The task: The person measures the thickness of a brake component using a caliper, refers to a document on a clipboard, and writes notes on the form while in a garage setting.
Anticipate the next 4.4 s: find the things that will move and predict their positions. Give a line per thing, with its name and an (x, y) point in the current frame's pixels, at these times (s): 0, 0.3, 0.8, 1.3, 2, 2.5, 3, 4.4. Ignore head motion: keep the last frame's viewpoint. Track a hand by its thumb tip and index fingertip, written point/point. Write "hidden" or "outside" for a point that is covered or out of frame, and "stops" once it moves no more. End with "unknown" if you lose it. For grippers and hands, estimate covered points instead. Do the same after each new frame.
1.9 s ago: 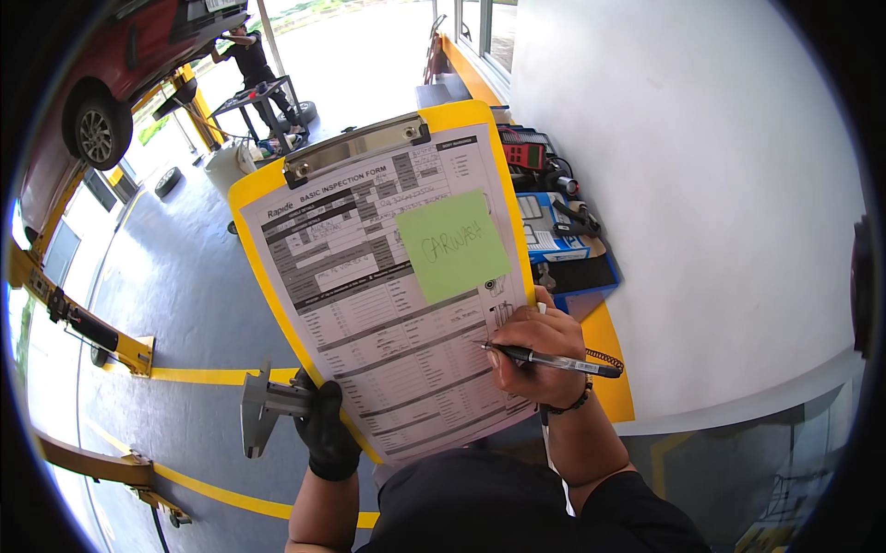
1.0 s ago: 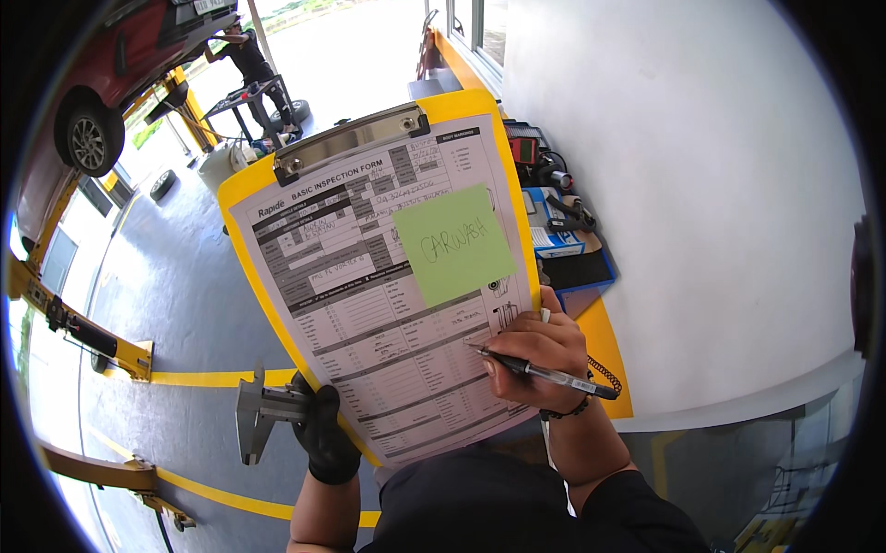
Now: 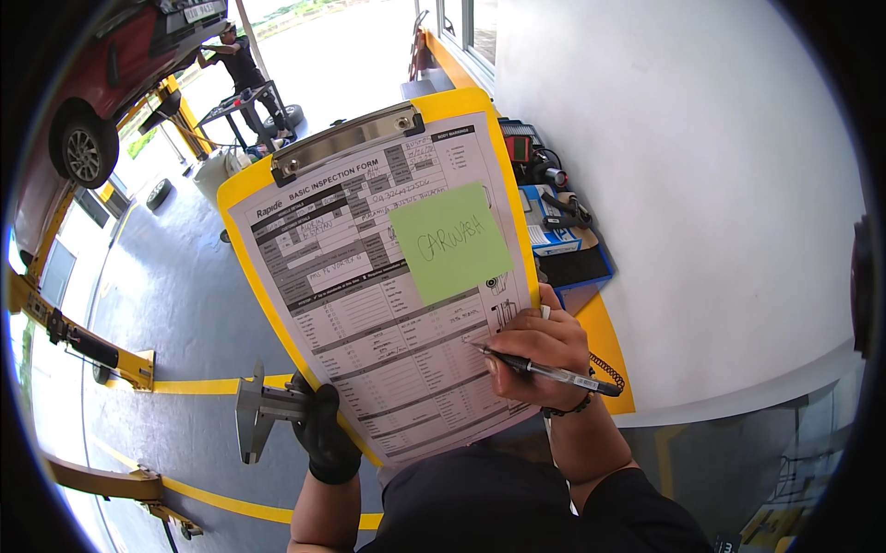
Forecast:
black ballpoint pen: (548, 371) (547, 371) (547, 371) (546, 372) (565, 372) (552, 392) (547, 390) (543, 399)
right hand: (485, 362)/(495, 345) (491, 361)/(497, 345) (489, 362)/(497, 346) (489, 361)/(497, 347) (502, 368)/(511, 351) (494, 382)/(503, 370) (488, 384)/(497, 374) (479, 380)/(496, 370)

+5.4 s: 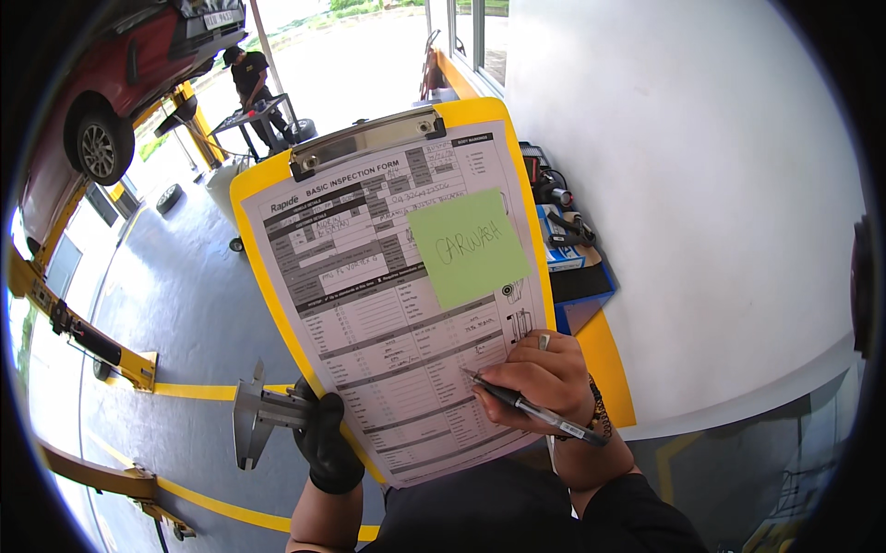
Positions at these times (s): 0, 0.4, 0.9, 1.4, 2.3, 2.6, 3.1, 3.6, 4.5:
yellow clipboard with inspection form: (408, 296) (408, 298) (407, 298) (405, 298) (402, 312) (398, 315) (390, 311) (393, 303) (411, 307)
black ballpoint pen: (536, 411) (541, 408) (534, 408) (543, 409) (530, 400) (526, 394) (522, 386) (523, 398) (546, 415)

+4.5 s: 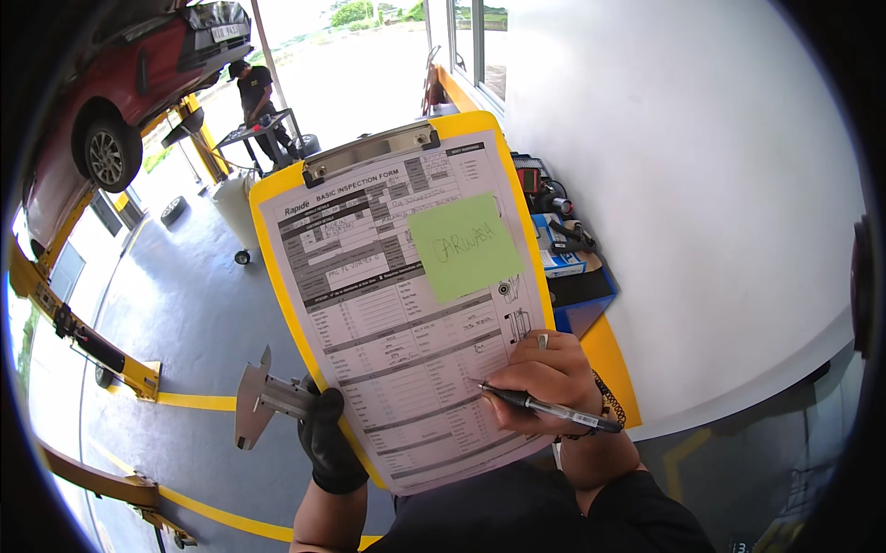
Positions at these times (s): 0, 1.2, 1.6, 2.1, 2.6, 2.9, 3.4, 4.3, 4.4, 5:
yellow clipboard with inspection form: (413, 306) (412, 310) (410, 312) (406, 311) (407, 326) stops
black ballpoint pen: (548, 408) (569, 411) (546, 417) (551, 406) (565, 432) (555, 460) (555, 467) (484, 488) (489, 473) (493, 461)
metal vernier caliper: (273, 395) (283, 412) (277, 405) (280, 406) (295, 395) (290, 393) (286, 386) (288, 398) stops
right hand: (488, 395)/(500, 383) (511, 401)/(518, 388) (493, 411)/(506, 399) (492, 404)/(506, 387) (521, 434)/(525, 421) (516, 462)/(518, 451) (510, 478)/(530, 460) (448, 481)/(456, 470) (451, 465)/(460, 453) (451, 458)/(451, 439)

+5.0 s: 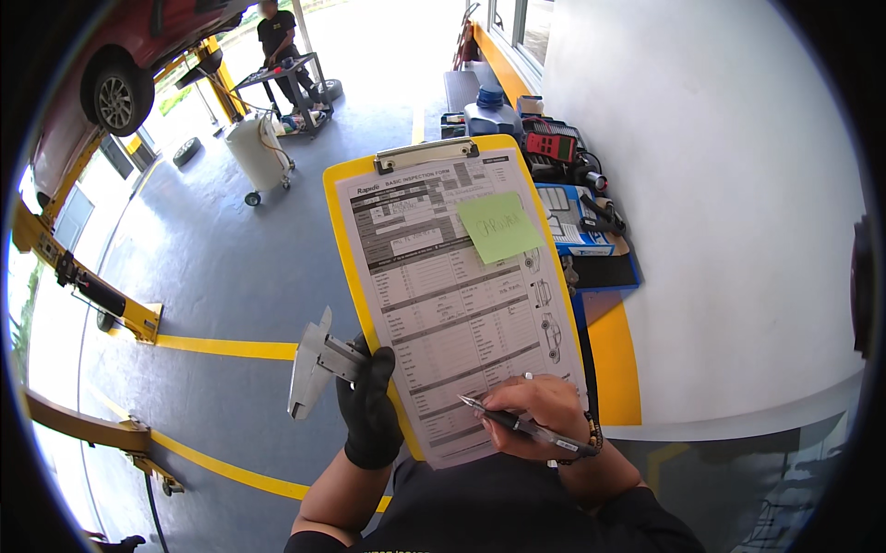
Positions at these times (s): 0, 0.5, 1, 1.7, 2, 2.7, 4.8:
yellow clipboard with inspection form: (455, 297) (446, 289) (447, 284) (378, 275) (321, 291) (260, 254) (326, 108)
black ballpoint pen: (529, 429) (525, 410) (522, 410) (485, 343) (419, 341) (307, 270) hidden
metal vernier caliper: (330, 355) (329, 370) (333, 370) (309, 377) (262, 387) (212, 305) (286, 121)
left hand: (382, 353)/(392, 332) (382, 358)/(394, 334) (385, 357)/(400, 338) (347, 352)/(345, 330) (294, 365)/(291, 341) (233, 294)/(235, 286) (300, 116)/(303, 119)
right hand: (488, 422)/(494, 405) (478, 410)/(492, 396) (478, 408)/(491, 394) (445, 366)/(448, 348) (387, 369)/(384, 354) (281, 276)/(272, 264) unknown

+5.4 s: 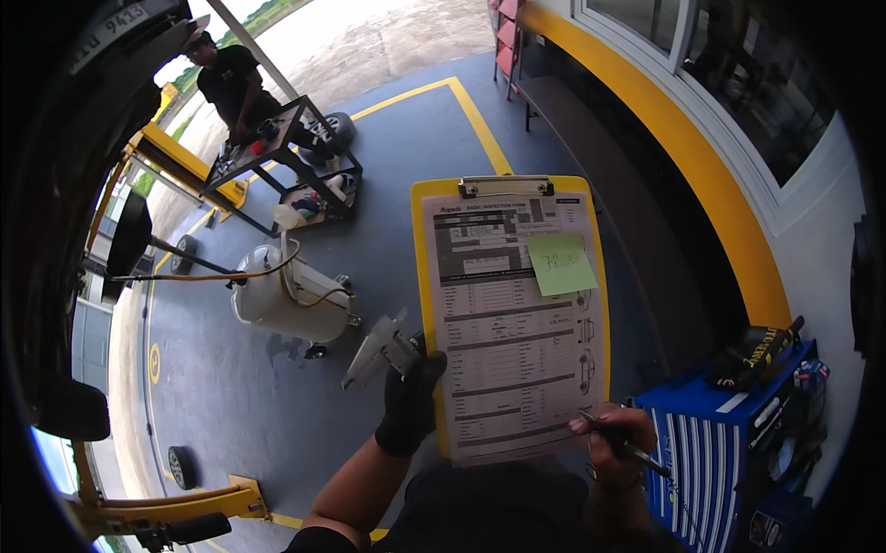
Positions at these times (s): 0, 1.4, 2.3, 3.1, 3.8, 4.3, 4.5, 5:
yellow clipboard with inspection form: (511, 318) outside hidden hidden hidden hidden hidden hidden
black ballpoint pen: (626, 447) outside outside hidden outside hidden hidden hidden
metal vernier caliper: (390, 348) (685, 526) (751, 538) (760, 531) (762, 542) (758, 540) (755, 542) (745, 551)
left hand: (441, 356)/(454, 337) (682, 551)/(697, 540) outside outside unknown
right hand: (591, 431)/(605, 411) outside outside outside outside unknown

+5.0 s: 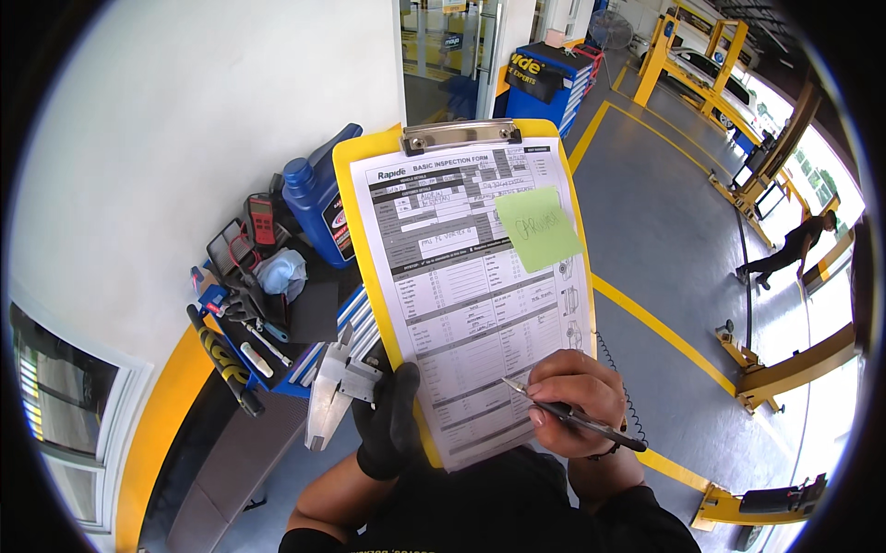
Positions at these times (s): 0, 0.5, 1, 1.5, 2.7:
yellow clipboard with inspection form: (473, 292) (437, 328) (473, 317) (390, 303) (231, 262)
black ballpoint pen: (579, 419) (600, 350) (608, 340) (537, 231) (240, 153)
metal vernier caliper: (349, 379) (299, 387) (220, 470) outside (430, 502)
left hand: (415, 377)/(412, 353) (350, 385)/(369, 363) (228, 459)/(244, 416) outside (399, 504)/(391, 484)
right hand: (532, 405)/(537, 389) (564, 325)/(555, 312) (571, 322)/(556, 314) (484, 244)/(478, 237) (243, 182)/(252, 185)

